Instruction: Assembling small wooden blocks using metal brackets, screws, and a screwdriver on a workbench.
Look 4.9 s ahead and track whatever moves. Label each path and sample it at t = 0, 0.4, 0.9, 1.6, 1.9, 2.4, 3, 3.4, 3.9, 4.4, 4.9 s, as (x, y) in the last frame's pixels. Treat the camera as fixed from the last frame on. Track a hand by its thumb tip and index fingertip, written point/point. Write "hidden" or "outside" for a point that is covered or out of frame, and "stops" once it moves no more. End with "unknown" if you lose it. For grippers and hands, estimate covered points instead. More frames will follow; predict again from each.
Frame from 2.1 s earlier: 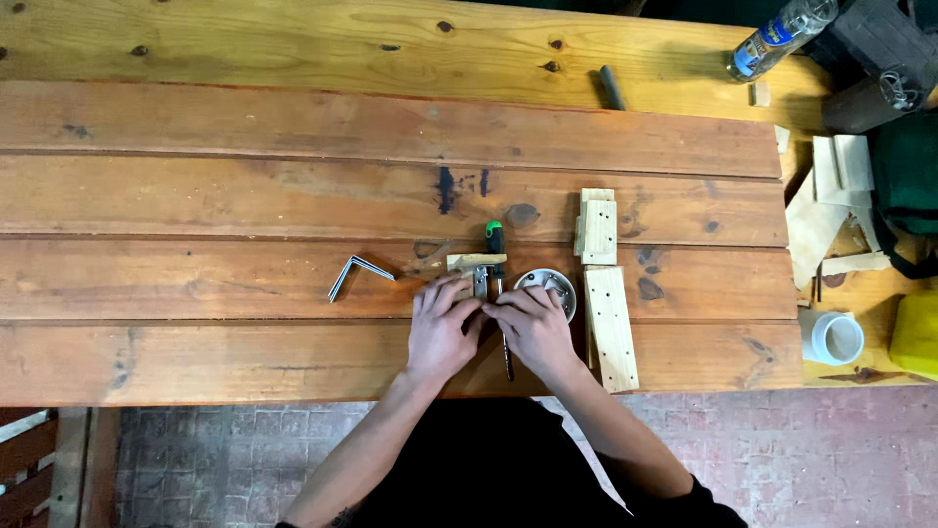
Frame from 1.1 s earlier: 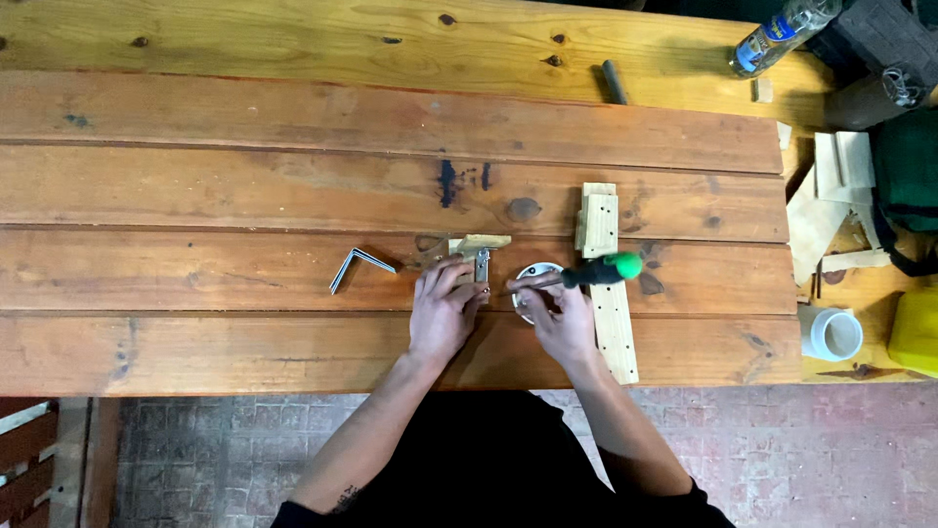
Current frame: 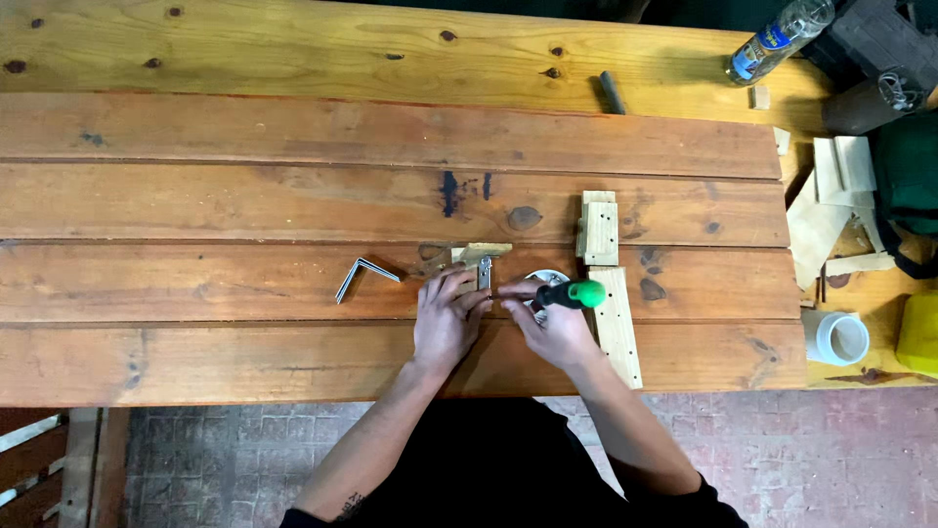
screwdriver with green and black handle: (542, 295) (540, 303) (541, 300) (536, 308) (528, 308) (527, 297) (515, 306) (523, 299) (520, 264) (504, 281) (504, 281)
right hand: (503, 299)/(505, 291) (505, 302)/(509, 294) (505, 301)/(505, 295) (505, 306)/(503, 301) (493, 305)/(495, 299) (497, 300)/(497, 299) (495, 305)/(499, 307) (497, 299)/(506, 297) (509, 306)/(518, 300) (507, 323)/(517, 323) (533, 311)/(528, 314)

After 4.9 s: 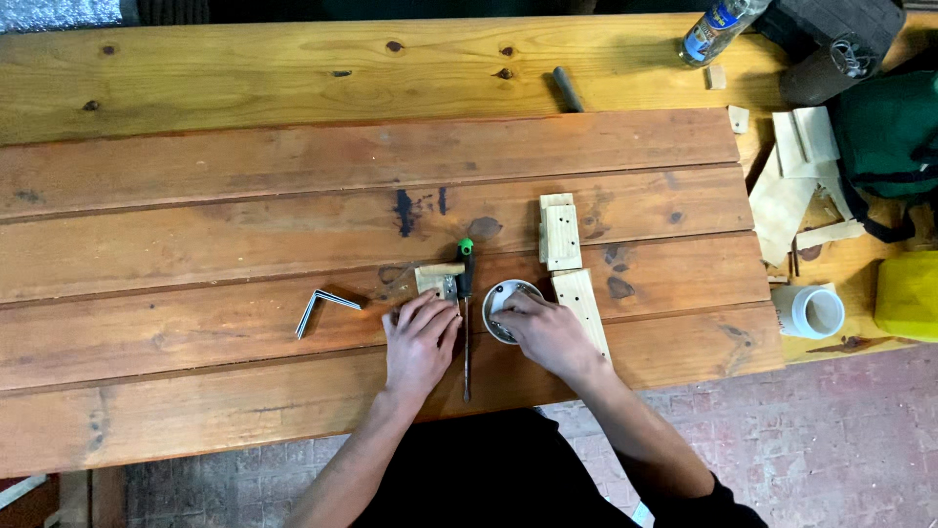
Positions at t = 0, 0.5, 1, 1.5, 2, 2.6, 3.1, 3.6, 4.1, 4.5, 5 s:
screwdriver with green and black handle: (466, 301) (466, 301) (466, 301) (466, 301) (466, 301) (475, 300) (512, 305) (550, 309) (544, 308) (545, 311) (543, 317)
left hand: (461, 316)/(460, 313) (446, 331)/(458, 323) (450, 330)/(454, 321) (447, 329)/(447, 326) (455, 312)/(448, 304) stops
right hand: (502, 323)/(498, 326) (500, 326)/(499, 319) (477, 312)/(474, 306) (453, 304)/(450, 307) (462, 306)/(457, 307) (506, 276)/(478, 274) (543, 304)/(538, 277) (591, 320)/(613, 314) (580, 315)/(602, 311) (582, 314)/(604, 312) (578, 324)/(600, 324)

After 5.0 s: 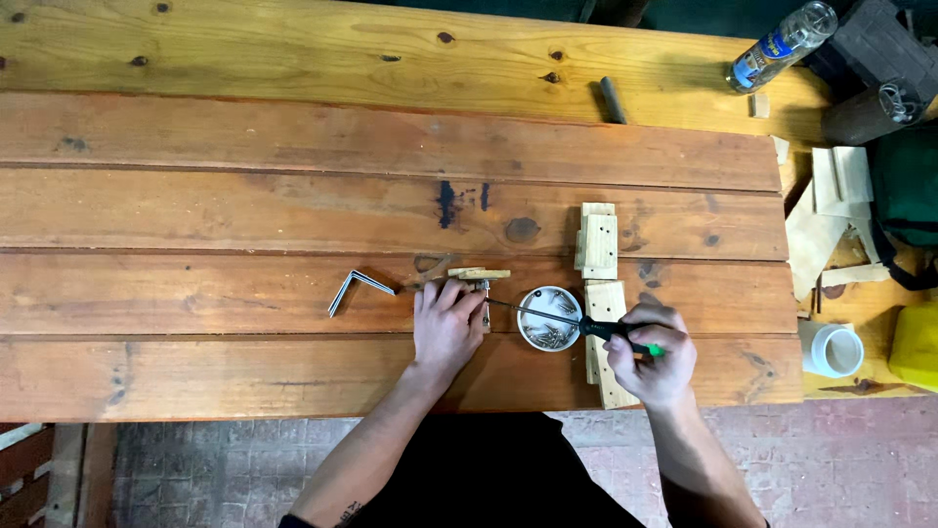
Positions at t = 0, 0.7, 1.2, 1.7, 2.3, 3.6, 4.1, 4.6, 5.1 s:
screwdriver with green and black handle: (582, 324) (581, 327) (566, 319) (564, 308) (548, 308) (551, 298) (543, 297) (570, 273) (509, 278)
right hand: (614, 335)/(637, 338) (557, 334)/(558, 320) (524, 310)/(520, 310) (510, 305)/(517, 300) (508, 302)/(510, 298) (504, 297)/(516, 295) (503, 292)/(517, 301) (521, 290)/(532, 295) (504, 317)/(517, 305)

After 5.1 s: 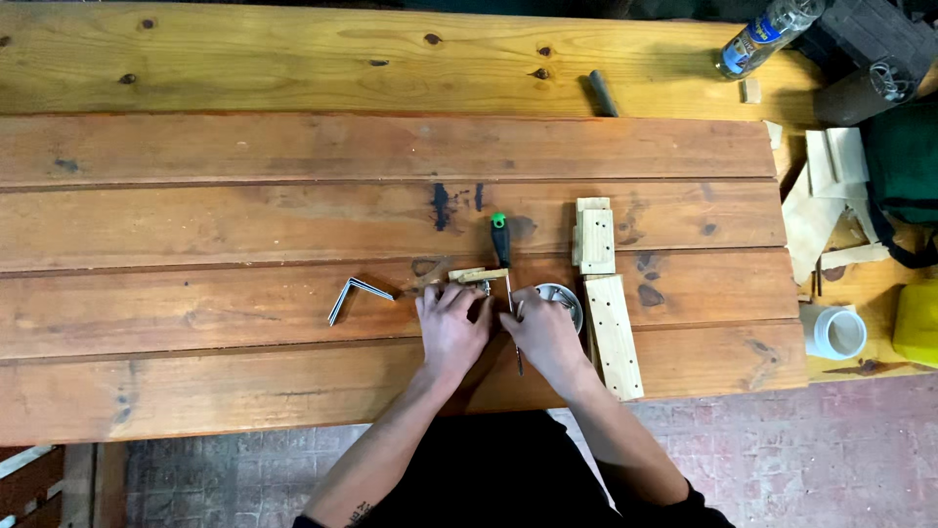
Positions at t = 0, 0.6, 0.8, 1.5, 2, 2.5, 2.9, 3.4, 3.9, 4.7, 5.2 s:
L-shaped wooden block assembly: (478, 282) (476, 282) (472, 289) (449, 292) (347, 276) (314, 268) stops
short drilled wooden block: (596, 239) (596, 239) (596, 239) (596, 239) (596, 239) (596, 239) (596, 239) (596, 239) (611, 236) (625, 312) (565, 309)
long drilled wooden block: (613, 336) (613, 336) (613, 336) (613, 336) (613, 336) (613, 336) (613, 336) (613, 336) (613, 336) (613, 340) (554, 337)
left hand: (490, 297)/(484, 298) (486, 305)/(476, 301) (496, 338)/(447, 316) (439, 340)/(422, 299) (334, 325)/(322, 291) (303, 315)/(290, 283) (337, 325)/(313, 283) (539, 307)/(530, 271) (600, 282)/(594, 248) (613, 359)/(604, 321) (547, 358)/(534, 319)
right hand: (502, 315)/(515, 303) (505, 287)/(506, 248) (486, 299)/(488, 254) (511, 307)/(511, 287) (409, 283)/(408, 268) (370, 267)/(364, 256) (406, 280)/(410, 252) (545, 293)/(560, 267) (613, 273)/(625, 256) (626, 346)/(638, 335) (570, 343)/(576, 328)

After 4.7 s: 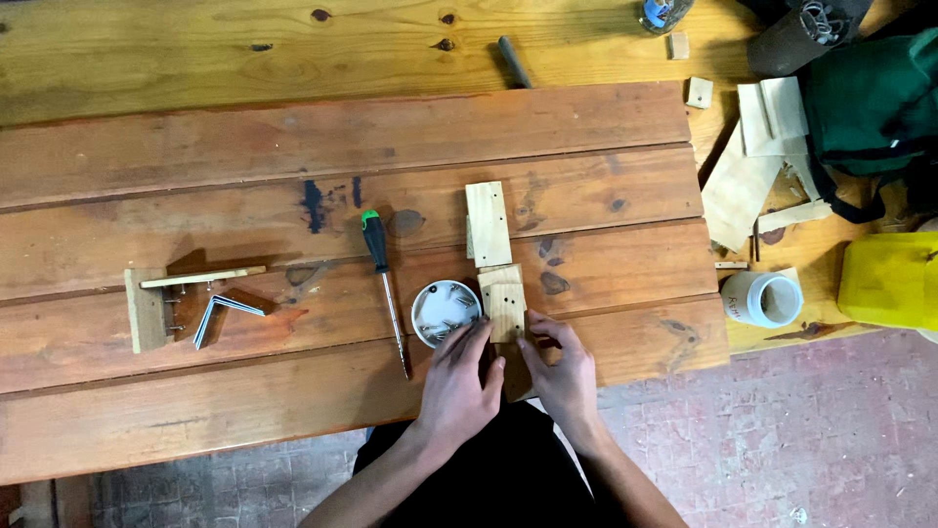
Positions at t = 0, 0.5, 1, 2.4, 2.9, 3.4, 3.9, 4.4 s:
short drilled wooden block: (504, 311) (421, 318) (330, 326) (181, 353) (181, 353) (181, 353) (257, 324) (265, 337)
long drilled wooden block: (507, 337) (436, 343) (364, 348) stops
metal L bracket: (215, 301) (215, 301) (215, 301) (221, 301) (221, 309) (286, 338) (356, 308) (342, 309)
left hand: (501, 360)/(491, 320) (424, 368)/(412, 325) (354, 359)/(343, 331) (224, 347)/(207, 342) (239, 349)/(225, 354) (289, 339)/(284, 339) (342, 344)/(326, 321) (338, 361)/(294, 315)
right hand: (521, 342)/(532, 331) (448, 349)/(454, 332) (359, 371)/(371, 342) (264, 318)/(269, 308) (267, 306)/(270, 311) (311, 347)/(299, 329) (367, 292)/(366, 288) (350, 290)/(349, 287)

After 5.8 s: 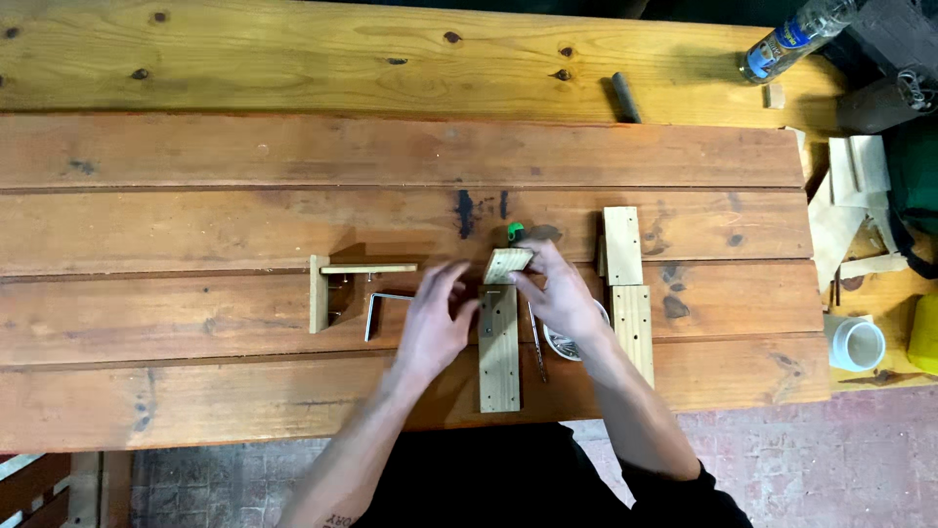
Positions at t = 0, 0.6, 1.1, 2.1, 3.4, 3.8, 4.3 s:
short drilled wooden block: (507, 267) (503, 277) (504, 276) (501, 275) (503, 293) (501, 291) (503, 257)
left hand: (473, 303)/(467, 262) (493, 295)/(490, 287) (489, 303)/(489, 295) (485, 302)/(489, 296) (489, 334)/(488, 327) stops
right hand: (510, 279)/(515, 249) (504, 287)/(501, 254) (505, 282)/(502, 256) (500, 282)/(502, 259) (499, 294)/(501, 283) (500, 294)/(499, 281) (508, 250)/(501, 229)

